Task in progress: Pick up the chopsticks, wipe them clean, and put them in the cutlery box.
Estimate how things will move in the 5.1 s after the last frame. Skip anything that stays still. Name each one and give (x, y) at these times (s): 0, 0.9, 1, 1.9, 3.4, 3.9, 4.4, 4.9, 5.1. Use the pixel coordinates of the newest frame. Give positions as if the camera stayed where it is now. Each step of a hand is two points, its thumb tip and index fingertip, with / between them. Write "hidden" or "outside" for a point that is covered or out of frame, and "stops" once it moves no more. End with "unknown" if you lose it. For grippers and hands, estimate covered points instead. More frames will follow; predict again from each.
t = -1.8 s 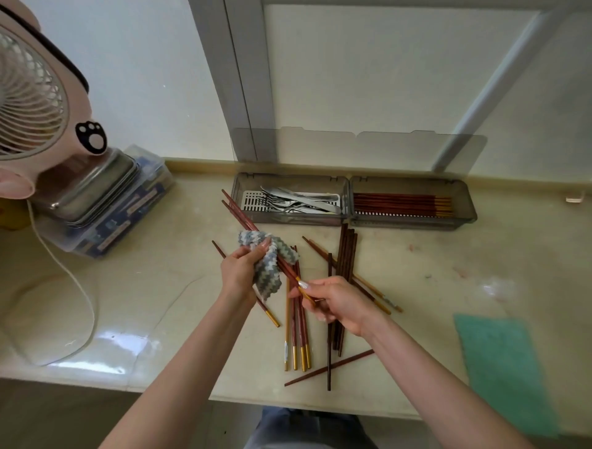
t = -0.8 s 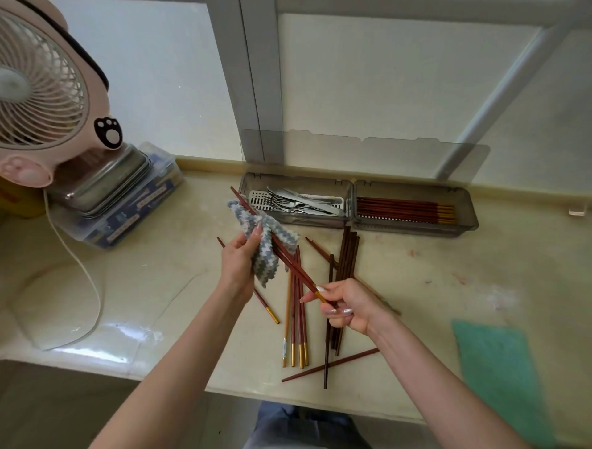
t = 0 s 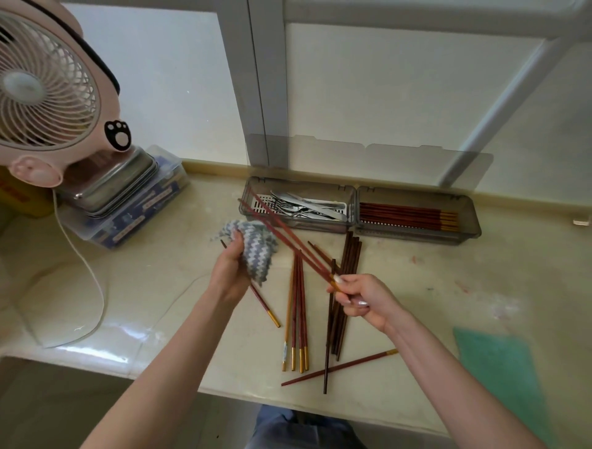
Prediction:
grey and white zigzag cloth: (254, 246) (285, 270) (293, 272) (325, 284) (235, 293) (255, 305) (287, 294) (286, 276) (273, 257)
pair of red gold-ended chopsticks: (296, 244) (264, 237) (267, 239) (427, 169) hidden hidden hidden hidden hidden
pair of red gold-ended chopsticks: (253, 287) (253, 287) (253, 287) (253, 287) (305, 295) (305, 301) (297, 298) (305, 305) (308, 311)
left hand: (243, 234)/(259, 233) (292, 260)/(296, 260) (300, 263)/(306, 264) (334, 275)/(332, 277) (218, 272)/(237, 276) (263, 307)/(267, 302) (282, 288)/(297, 285) (284, 269)/(284, 268) (269, 252)/(266, 252)
right hand: (336, 289)/(328, 295) (306, 285)/(307, 279) (309, 276)/(309, 272) (417, 196)/(415, 191) (298, 324)/(314, 316) (301, 324)/(303, 326) (295, 312)/(289, 321) (312, 320)/(312, 342) (318, 330)/(314, 351)

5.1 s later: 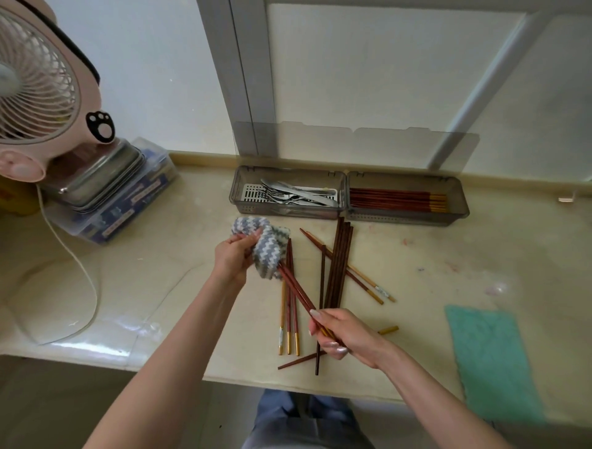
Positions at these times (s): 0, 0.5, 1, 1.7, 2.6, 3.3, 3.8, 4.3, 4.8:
grey and white zigzag cloth: (265, 243) (265, 242) (242, 226) (276, 250) (343, 256) (297, 243) (287, 239) (297, 242) (288, 242)
pair of red gold-ended chopsticks: (299, 291) (300, 288) (319, 243) (276, 252) (401, 179) (403, 198) (409, 198) (412, 206) (408, 206)
left hand: (261, 239)/(257, 239) (258, 235)/(262, 230) (239, 230)/(246, 222) (269, 233)/(272, 236) (356, 255)/(343, 262) (286, 224)/(299, 230) (277, 228)/(292, 227) (283, 227)/(300, 227) (276, 227)/(293, 229)
right hand: (311, 312)/(308, 333) (319, 317)/(305, 326) (335, 287)/(330, 298) (311, 293)/(308, 287) (395, 182)/(386, 182) (418, 192)/(412, 179) (398, 218)/(392, 206) (389, 202)/(385, 204) (396, 205)/(382, 206)

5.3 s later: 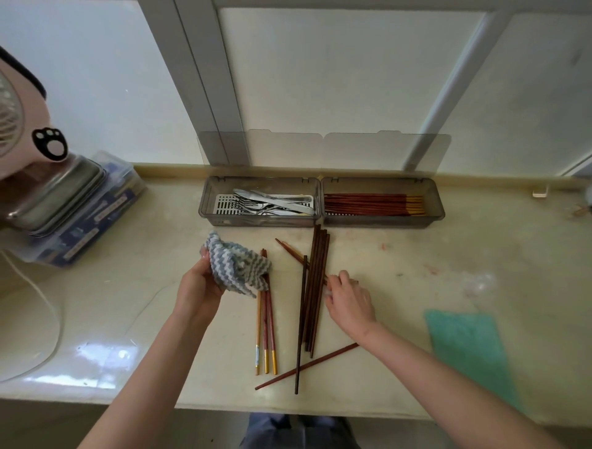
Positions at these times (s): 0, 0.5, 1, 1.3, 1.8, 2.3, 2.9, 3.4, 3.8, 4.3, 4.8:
grey and white zigzag cloth: (236, 265) (229, 262) (234, 263) (228, 265) (219, 271) (229, 278) (250, 286) (231, 261) (236, 257) (252, 272) (293, 280)
pair of red gold-ended chopsticks: (301, 258) (326, 283) (384, 256) (351, 270) (259, 313) (274, 285) (244, 309) (241, 313) (253, 308) (231, 272) (312, 218)
left hand: (215, 253)/(222, 241) (208, 253)/(216, 241) (219, 252)/(227, 245) (209, 254)/(218, 245) (197, 262)/(206, 252) (229, 287)/(235, 264) (253, 282)/(260, 285) (222, 259)/(224, 257) (236, 253)/(241, 257) (254, 270)/(254, 269) (302, 285)/(291, 285)
right hand: (331, 293)/(330, 283) (351, 292)/(353, 285) (414, 239)/(407, 237) (384, 280)/(385, 279) (268, 322)/(273, 316) (288, 287)/(287, 285) (256, 310)/(255, 320) (275, 314)/(279, 334) (278, 310)/(278, 329) (283, 315)/(278, 318) (313, 241)/(307, 235)

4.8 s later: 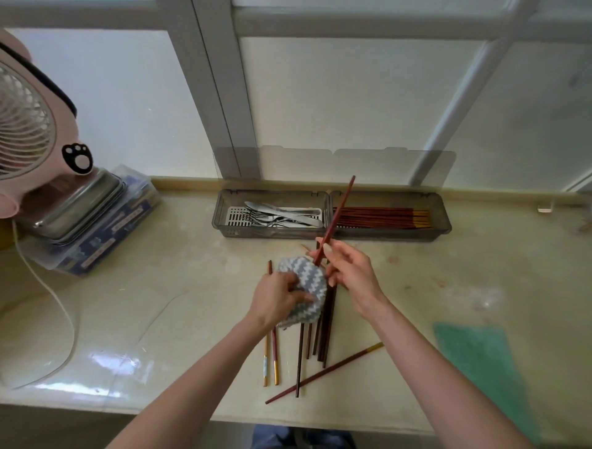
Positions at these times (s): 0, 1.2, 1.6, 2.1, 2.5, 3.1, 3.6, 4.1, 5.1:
grey and white zigzag cloth: (304, 290) (290, 271) (293, 272) (282, 263) (253, 274) (256, 281) (288, 283) (288, 283) (311, 299)
pair of red gold-ended chopsticks: (332, 227) (379, 197) hidden hidden hidden hidden hidden hidden hidden
pair of dark brown chopsticks: hidden hidden hidden (333, 302) (329, 299) (338, 287) (296, 325) (280, 323) (275, 328)
left hand: (313, 294)/(302, 294) (290, 260)/(300, 252) (290, 263)/(303, 251) (277, 269)/(289, 254) (245, 266)/(256, 253) (253, 288)/(265, 269) (287, 279)/(292, 270) (289, 277)/(289, 272) (316, 285)/(311, 294)
right hand: (325, 252)/(318, 245) (388, 201)/(383, 205) (366, 219)/(375, 231) (357, 268)/(356, 269) (320, 293)/(332, 301) (333, 285)/(339, 285) (287, 317)/(286, 310) (298, 303)/(295, 295) (330, 266)/(327, 266)

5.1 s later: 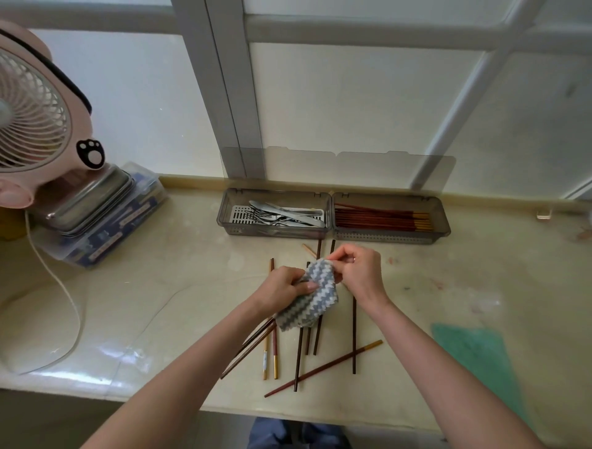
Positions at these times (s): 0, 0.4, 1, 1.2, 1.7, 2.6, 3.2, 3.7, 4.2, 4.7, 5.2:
grey and white zigzag cloth: (311, 295) (312, 288) (297, 258) (274, 258) (294, 263) (265, 278) (266, 294) (280, 286) (283, 288) (267, 264) (235, 242)
pair of dark brown chopsticks: (276, 322) (285, 304) (390, 221) (404, 217) (387, 219) hidden hidden hidden hidden hidden hidden
pair of dark brown chopsticks: (316, 319) (316, 319) (316, 319) (316, 319) (316, 319) (316, 319) (322, 298) (298, 292) (279, 291) (284, 292) (294, 288)
left hand: (316, 282)/(311, 291) (311, 288)/(303, 295) (283, 250)/(284, 259) (273, 238)/(278, 242) (284, 243)/(290, 248) (254, 266)/(265, 262) (256, 282)/(268, 284) (284, 275)/(288, 268) (276, 269)/(273, 273) (258, 246)/(253, 250) (228, 226)/(224, 231)
right hand: (330, 264)/(328, 263) (340, 257)/(336, 251) (452, 222)/(458, 220) (467, 222)/(474, 221) (430, 227)/(424, 222) (338, 273)/(315, 269) (331, 283)/(326, 286) (297, 300)/(288, 295) (294, 319)/(287, 321) (301, 318)/(293, 328) (321, 326)/(313, 335)

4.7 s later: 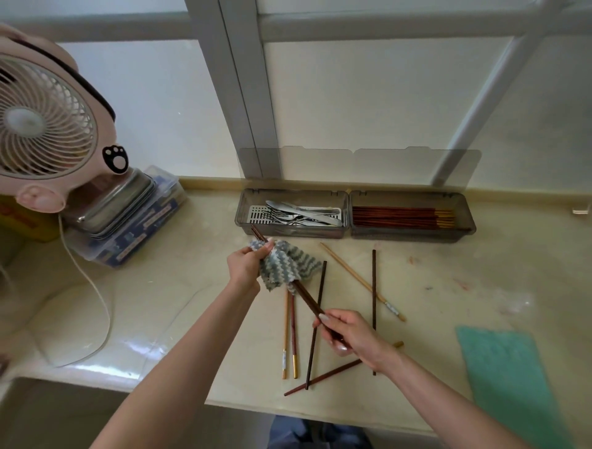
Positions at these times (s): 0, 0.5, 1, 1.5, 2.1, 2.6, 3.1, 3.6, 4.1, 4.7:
grey and white zigzag cloth: (285, 264) (253, 242) (292, 257) (318, 286) (323, 294) (323, 298) (326, 298) (326, 302) (323, 286) (319, 278)
pair of dark brown chopsticks: (302, 293) (312, 288) (309, 284) (310, 265) (323, 243) (332, 239) (347, 239) (412, 182) (405, 219) (404, 219)
left hand: (275, 246)/(271, 250) (245, 226)/(242, 232) (279, 238)/(285, 245) (317, 275)/(321, 282) (332, 279)/(329, 280) (336, 284)/(331, 283) (343, 287)/(335, 284) (335, 280)/(332, 287) (326, 261)/(326, 266) (321, 254)/(323, 258)
right hand: (320, 319)/(312, 328) (340, 326)/(332, 335) (328, 320)/(316, 327) (323, 297)/(316, 307) (328, 310)/(322, 305) (334, 295)/(327, 277) (336, 255)/(325, 265) (418, 203)/(414, 208) (424, 225)/(418, 221) (411, 226)/(407, 222)

